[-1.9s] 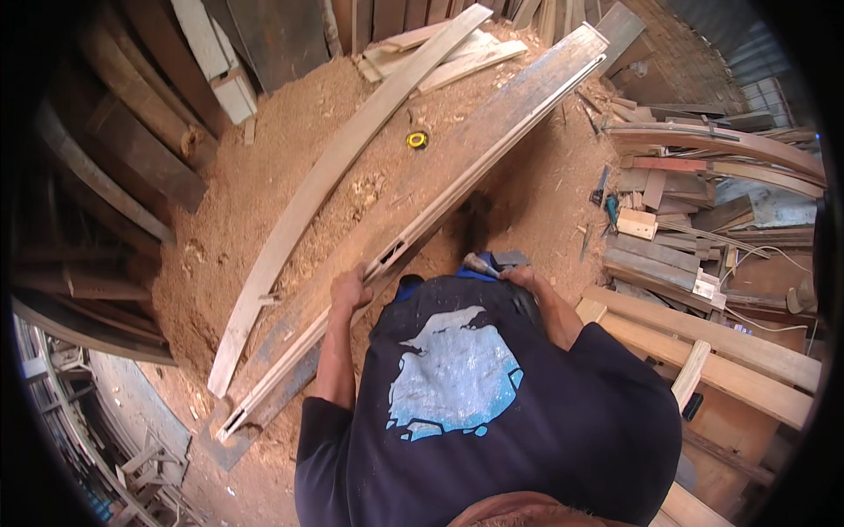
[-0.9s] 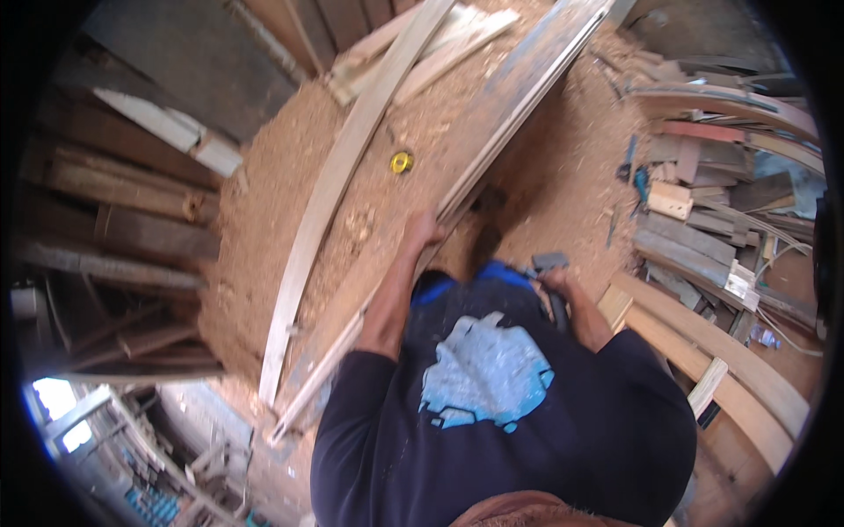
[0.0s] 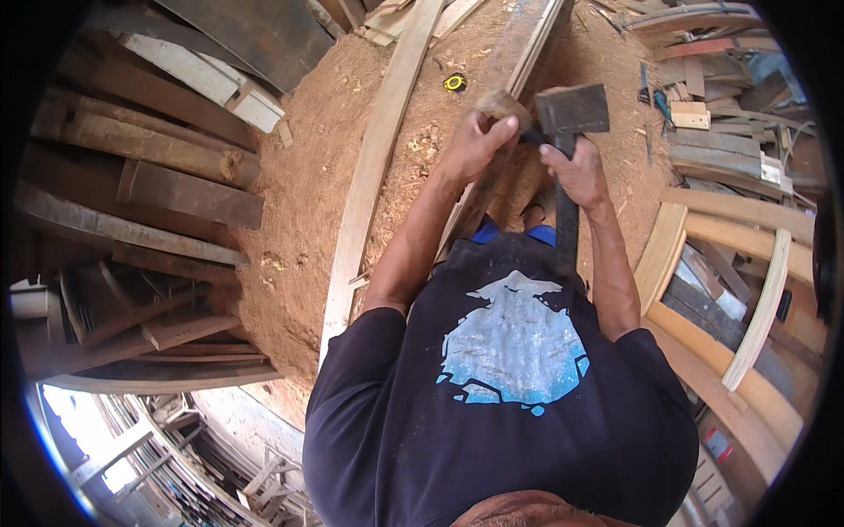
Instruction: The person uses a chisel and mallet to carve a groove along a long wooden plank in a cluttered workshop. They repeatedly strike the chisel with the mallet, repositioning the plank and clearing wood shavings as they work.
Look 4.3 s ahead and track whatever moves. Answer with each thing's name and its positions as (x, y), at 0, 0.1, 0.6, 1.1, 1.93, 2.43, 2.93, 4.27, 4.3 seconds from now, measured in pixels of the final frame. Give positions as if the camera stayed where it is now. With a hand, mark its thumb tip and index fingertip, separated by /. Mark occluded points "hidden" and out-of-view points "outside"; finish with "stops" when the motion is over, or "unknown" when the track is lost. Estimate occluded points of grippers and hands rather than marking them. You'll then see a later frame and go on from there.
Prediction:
wooden-handled chisel: (512, 116) (501, 113) (489, 115) (484, 118) (473, 118) (479, 117) (483, 116) (482, 126) (482, 123)
dark axe-shaped metal mallet: (568, 129) (562, 129) (676, 198) (667, 177) (649, 131) (624, 105) (560, 65) (536, 78) (525, 84)
left hand: (514, 120)/(517, 109) (510, 103)/(516, 96) (511, 123)/(506, 113) (509, 120)/(497, 112) (497, 116)/(486, 110) (501, 120)/(493, 113) (506, 124)/(498, 114) (502, 130)/(498, 121) (502, 131)/(498, 121)
right hand: (544, 148)/(548, 152) (534, 146)/(535, 142) (654, 178)/(644, 159) (633, 166)/(634, 143) (598, 127)/(598, 126) (554, 110)/(557, 105) (531, 97)/(553, 88) (535, 118)/(552, 109) (535, 124)/(553, 117)

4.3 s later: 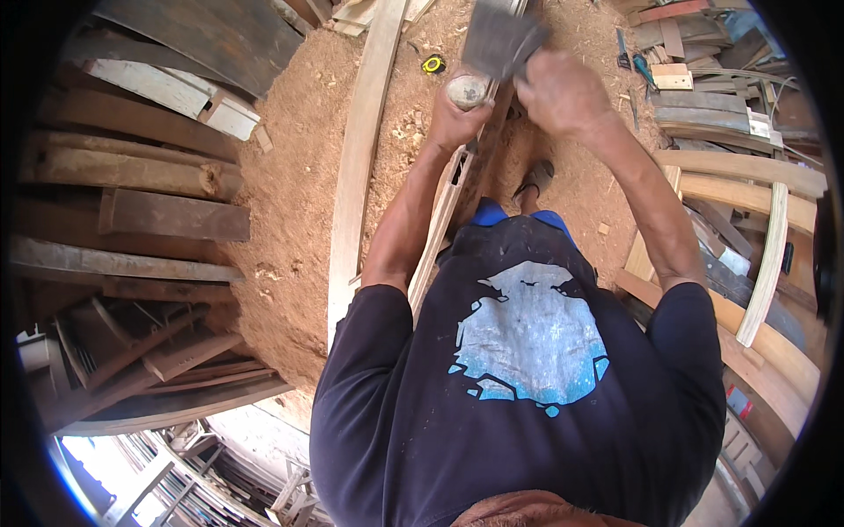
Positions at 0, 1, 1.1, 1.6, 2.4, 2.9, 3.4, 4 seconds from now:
wooden-handled chisel: (467, 95) (453, 99) (454, 105) (450, 107) (458, 107) (463, 95) (461, 98) (468, 91)
dark axe-shaped metal mallet: (509, 47) (506, 47) (495, 62) (495, 52) (487, 72) (497, 41) (498, 64) (627, 80)
left hand: (489, 100)/(484, 91) (477, 104)/(469, 91) (482, 106)/(475, 88) (475, 106)/(464, 88) (489, 105)/(481, 90) stops
right hand: (526, 87)/(542, 79) (510, 82)/(522, 67) (506, 94)/(525, 82) (493, 89)/(515, 79) (505, 94)/(522, 84) (514, 74)/(528, 62) (519, 100)/(529, 81) (577, 105)/(575, 81)

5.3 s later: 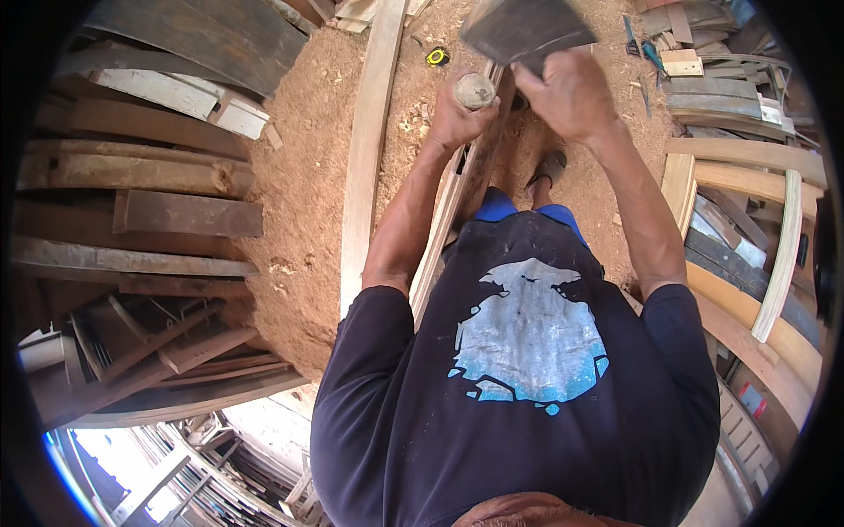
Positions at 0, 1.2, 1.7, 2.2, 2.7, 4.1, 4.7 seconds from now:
long grooved wooden plank: (463, 153) (463, 153) (463, 153) (479, 159) (480, 164) (455, 158) (455, 158)
wooden-handled chisel: (472, 95) (557, 145) (578, 178) (617, 228) (619, 218) (522, 126) (468, 86)
dark axe-shaped metal mallet: (530, 37) (589, 106) (567, 135) (588, 201) (588, 190) (560, 94) (696, 121)
left hand: (498, 105)/(488, 85) (578, 171)/(596, 144) (468, 198)/(441, 155) (466, 238)/(454, 204) (468, 238)/(455, 204) (548, 146)/(542, 107) (499, 91)/(484, 87)
right hand: (517, 75)/(538, 74) (581, 119)/(569, 120) (563, 164)/(559, 158) (598, 222)/(599, 214) (594, 211)/(597, 206) (552, 109)/(539, 117) (645, 116)/(650, 100)

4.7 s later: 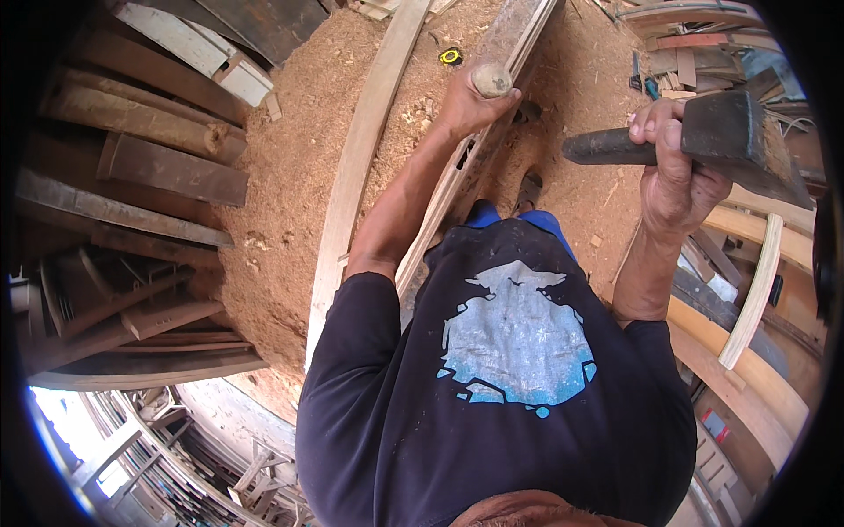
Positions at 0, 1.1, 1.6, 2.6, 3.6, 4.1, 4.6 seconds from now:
wooden-handled chisel: (489, 84) (490, 98) (484, 93) (484, 104) (502, 97) (438, 147) (471, 93)
dark axe-shaped metal mallet: (705, 138) (554, 68) (588, 66) (529, 79) (555, 84) (589, 220) (606, 253)
left hand: (518, 95)/(504, 89) (512, 112)/(507, 100) (511, 104)/(499, 92) (509, 115)/(501, 92) (521, 115)/(522, 98) (454, 161)/(448, 155) (485, 104)/(469, 84)
right hand: (664, 129)/(671, 117) (537, 95)/(555, 98) (559, 89)/(556, 74) (530, 101)/(553, 102) (546, 114)/(556, 110) (573, 234)/(584, 226) (592, 267)/(593, 268)

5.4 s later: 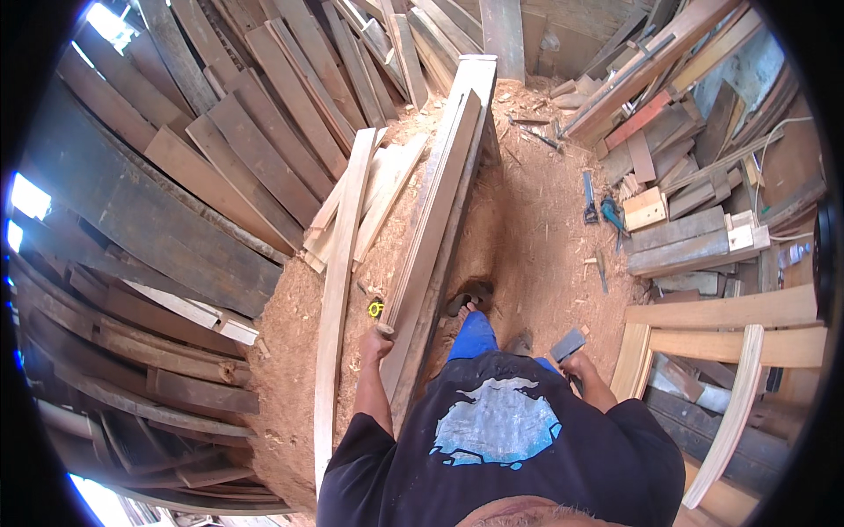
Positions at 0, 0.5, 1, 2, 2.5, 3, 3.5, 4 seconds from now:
long grooved wooden plank: (402, 323) (401, 316) (441, 239) stops
wooden-handled chisel: (382, 332) (379, 329) (394, 277) (409, 257) (434, 187) (446, 180) (424, 106) (426, 108)
dark axe-shaped metal mallet: (568, 350) (574, 338) (571, 272) (579, 163) (502, 82) (438, 40) (413, 10) (408, 14)
left hand: (389, 338)/(388, 332) (396, 339)/(387, 334) (409, 277)/(403, 272) (418, 263)/(413, 263) (450, 174)/(444, 174) (455, 166)/(446, 168) (420, 99)/(418, 102) (424, 100)/(422, 103)
right hand: (560, 368)/(565, 371) (571, 357)/(572, 356) (562, 285)/(571, 285) (574, 176)/(578, 180) (507, 90)/(512, 95) (452, 49)/(455, 51) (429, 23)/(422, 23) (424, 28)/(413, 28)

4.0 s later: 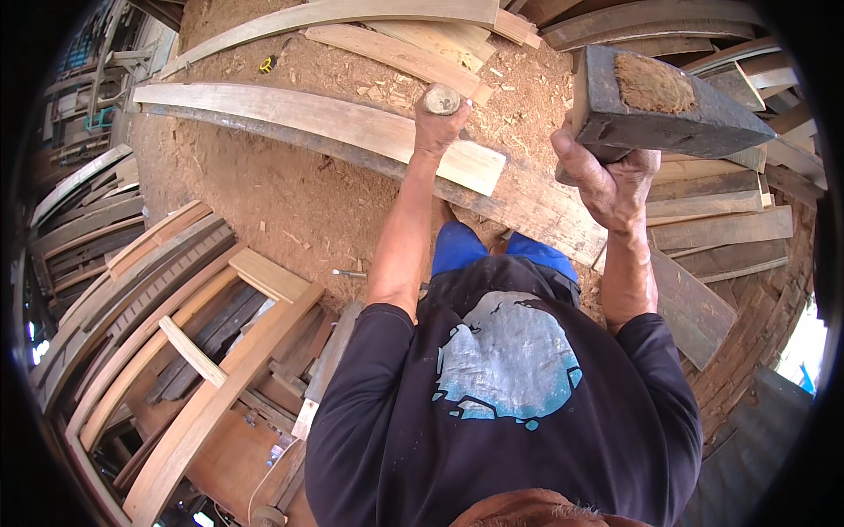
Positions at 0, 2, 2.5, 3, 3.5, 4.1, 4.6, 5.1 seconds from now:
wooden-handled chisel: (442, 105) (485, 125) (488, 138) (487, 146) (450, 107) (445, 91) (458, 97) (464, 107)
dark axe-shaped metal mallet: (646, 112) (650, 133) (532, 138) (531, 130) (533, 132) (604, 83) (627, 73) (506, 72)
left hand: (469, 103)/(460, 99) (513, 127)/(501, 119) (516, 142)/(512, 122) (515, 146)/(509, 125) (476, 98)/(462, 97) (471, 90)/(460, 83) (483, 99)/(472, 92) (488, 109)/(480, 92)
right hand: (554, 141)/(571, 106) (584, 137)/(594, 119) (549, 159)/(550, 140) (548, 160)/(553, 141) (542, 171)/(539, 151) (560, 115)/(566, 112) (576, 103)/(582, 94) (536, 106)/(534, 91)

